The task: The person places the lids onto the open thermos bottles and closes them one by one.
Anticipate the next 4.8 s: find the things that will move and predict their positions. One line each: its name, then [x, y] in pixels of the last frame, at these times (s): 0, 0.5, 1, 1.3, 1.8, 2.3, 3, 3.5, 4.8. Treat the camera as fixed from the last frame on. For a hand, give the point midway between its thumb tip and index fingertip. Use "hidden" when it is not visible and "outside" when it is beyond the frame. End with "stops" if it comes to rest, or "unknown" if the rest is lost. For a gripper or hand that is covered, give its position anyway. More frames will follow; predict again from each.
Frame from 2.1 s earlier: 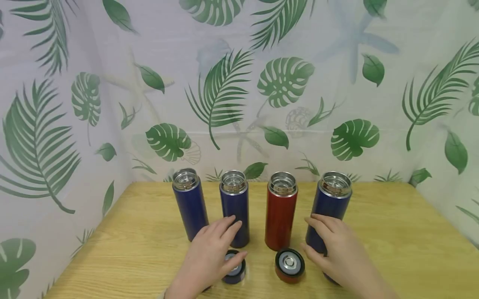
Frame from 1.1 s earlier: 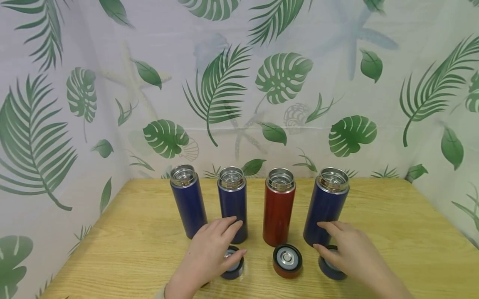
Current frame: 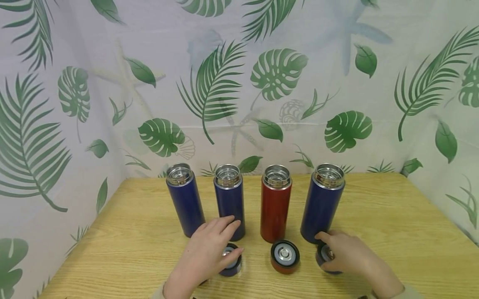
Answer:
blue thermos lid: [327, 258] [326, 258] [335, 252] [343, 246] [356, 238] [363, 226] [367, 208] [370, 195] [369, 182]
blue thermos bottle: [322, 205] [322, 205] [322, 205] [322, 205] [322, 205] [322, 205] [324, 204] [324, 205] [326, 215]
right hand: [319, 245] [323, 248] [328, 242] [334, 237] [344, 230] [350, 218] [353, 201] [362, 188] [366, 179]

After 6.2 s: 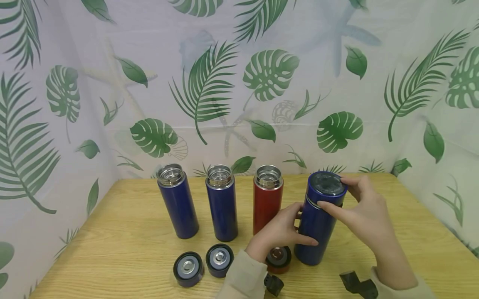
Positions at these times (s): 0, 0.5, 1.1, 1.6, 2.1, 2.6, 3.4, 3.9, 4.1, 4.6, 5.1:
left hand: [316, 217] [316, 217] [318, 200] [321, 201] stops

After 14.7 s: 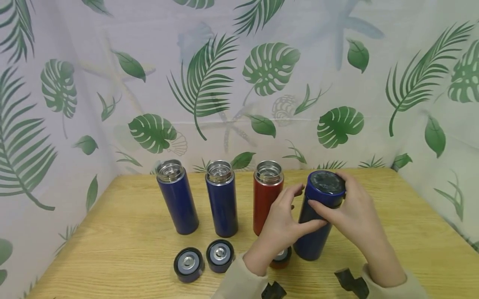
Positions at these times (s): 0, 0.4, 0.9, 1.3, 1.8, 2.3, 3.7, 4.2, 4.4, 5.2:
blue thermos lid: [326, 187] [326, 185] [328, 175] [330, 170] stops
blue thermos bottle: [314, 227] [314, 223] [317, 213] [319, 206] [321, 200] stops
red thermos lid: [282, 257] [282, 257] [282, 257] [282, 257] [282, 257] [282, 257] [282, 257] [282, 257] [282, 257] [278, 247]
left hand: [315, 197] [303, 207] [300, 209] [299, 209] [299, 210] [287, 215] [268, 227] [268, 227] [268, 228] [271, 234]
right hand: [324, 183] [323, 182] [327, 171] [330, 165] [332, 163] [307, 184] [283, 218] [276, 224] [275, 226] [278, 236]

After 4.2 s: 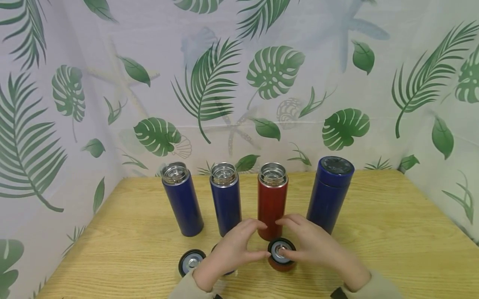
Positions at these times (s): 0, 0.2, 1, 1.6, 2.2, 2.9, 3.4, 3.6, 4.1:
red thermos lid: [281, 254] [281, 254] [284, 257] [284, 257] [285, 257] [290, 245] [295, 238] [299, 234] [302, 228]
left hand: [274, 232] [274, 233] [277, 239] [278, 240] [279, 240] [277, 227] [274, 211] [273, 205] [276, 187]
right hand: [282, 229] [281, 231] [284, 241] [285, 248] [285, 248] [290, 237] [295, 231] [298, 227] [302, 221]

